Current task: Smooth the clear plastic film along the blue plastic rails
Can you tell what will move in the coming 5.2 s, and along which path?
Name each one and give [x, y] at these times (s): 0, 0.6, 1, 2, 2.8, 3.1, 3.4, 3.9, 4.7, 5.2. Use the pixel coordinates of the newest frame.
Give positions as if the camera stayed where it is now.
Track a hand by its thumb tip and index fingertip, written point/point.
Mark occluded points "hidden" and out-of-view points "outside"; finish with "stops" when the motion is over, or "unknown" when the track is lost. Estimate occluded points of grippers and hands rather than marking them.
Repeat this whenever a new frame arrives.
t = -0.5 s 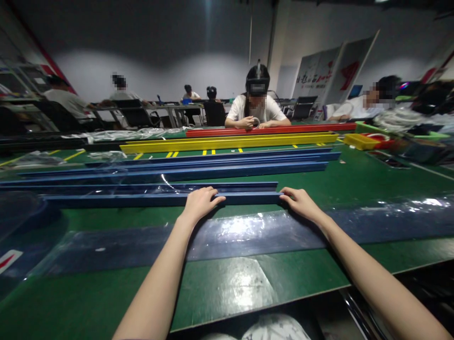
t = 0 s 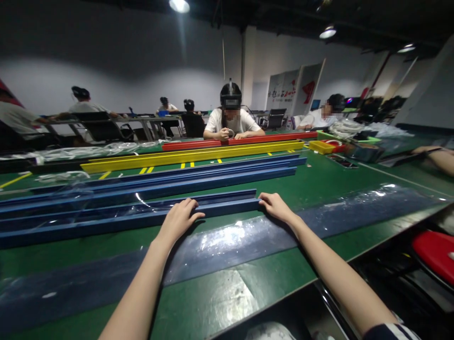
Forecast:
right hand: [261, 202]/[258, 204] [264, 200]/[261, 203] [264, 201]/[263, 204] [263, 201]/[263, 202] [262, 204]/[261, 201] [262, 204]/[261, 200] [262, 204]/[261, 201] [262, 204]/[260, 201] [226, 209]/[226, 206] [228, 207]/[226, 207]

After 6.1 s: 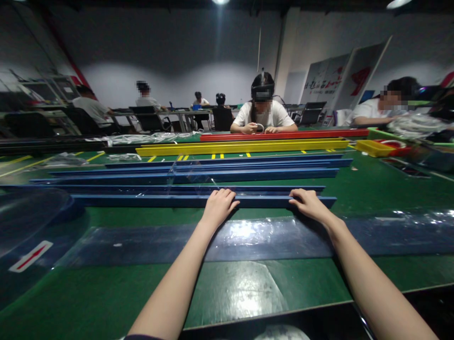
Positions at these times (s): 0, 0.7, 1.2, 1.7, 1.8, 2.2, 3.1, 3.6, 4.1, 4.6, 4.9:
long blue plastic channel rail: [190, 198] [191, 198] [191, 199] [191, 198] [191, 198] [191, 199] [191, 198] [192, 199] [194, 198] [200, 198] [200, 198]
right hand: [290, 200]/[289, 201] [291, 200]/[289, 201] [291, 200]/[290, 202] [290, 200]/[290, 201] [290, 200]/[290, 201] [291, 200]/[289, 201] [291, 200]/[290, 201] [291, 200]/[290, 201] [297, 200]/[295, 201] [310, 200]/[309, 200] [312, 200]/[311, 201]

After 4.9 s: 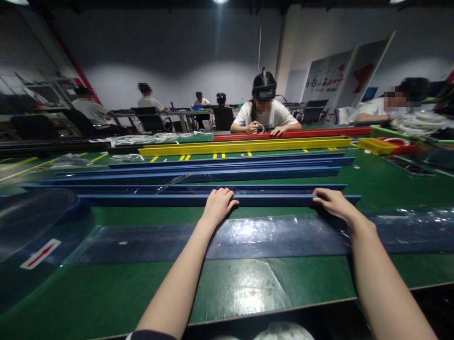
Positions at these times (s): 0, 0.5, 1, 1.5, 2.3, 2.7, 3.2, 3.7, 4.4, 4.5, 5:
long blue plastic channel rail: [202, 197] [202, 198] [203, 198] [203, 198] [203, 197] [203, 198] [204, 198] [227, 198] stops
right hand: [313, 199]/[313, 199] [313, 199]/[313, 199] [313, 198]/[312, 199] [306, 202]/[307, 197] [251, 197]/[255, 198] [253, 200]/[254, 199] [260, 199]/[259, 200] [293, 199]/[295, 201] stops

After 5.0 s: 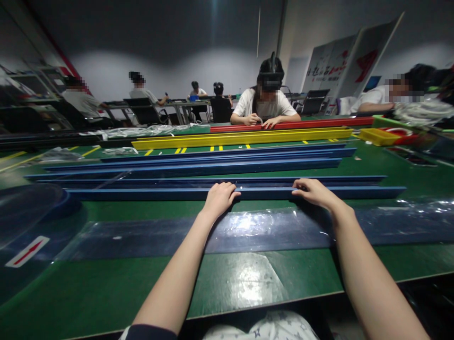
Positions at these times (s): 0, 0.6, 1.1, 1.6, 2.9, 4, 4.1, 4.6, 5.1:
long blue plastic channel rail: [224, 192] [225, 192] [226, 191] [225, 191] [246, 190] [252, 189] stops
right hand: [292, 192]/[294, 193] [292, 192]/[295, 194] [286, 193]/[289, 191] [259, 191]/[258, 191] [296, 172]/[294, 186] [278, 178]/[281, 187] stops

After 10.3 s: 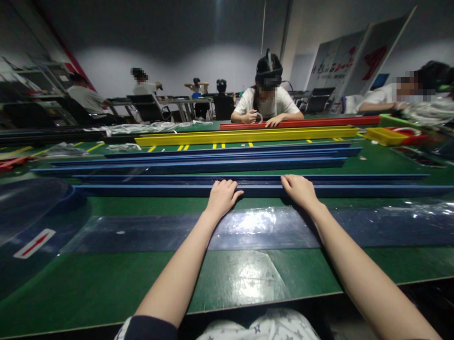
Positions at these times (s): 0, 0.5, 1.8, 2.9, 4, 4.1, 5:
long blue plastic channel rail: [256, 187] [259, 188] [280, 189] stops
right hand: [283, 178]/[284, 187] [260, 179]/[263, 185] [291, 173]/[292, 183] [278, 176]/[279, 186] [282, 176]/[282, 185] [281, 176]/[281, 186] [268, 176]/[270, 185]

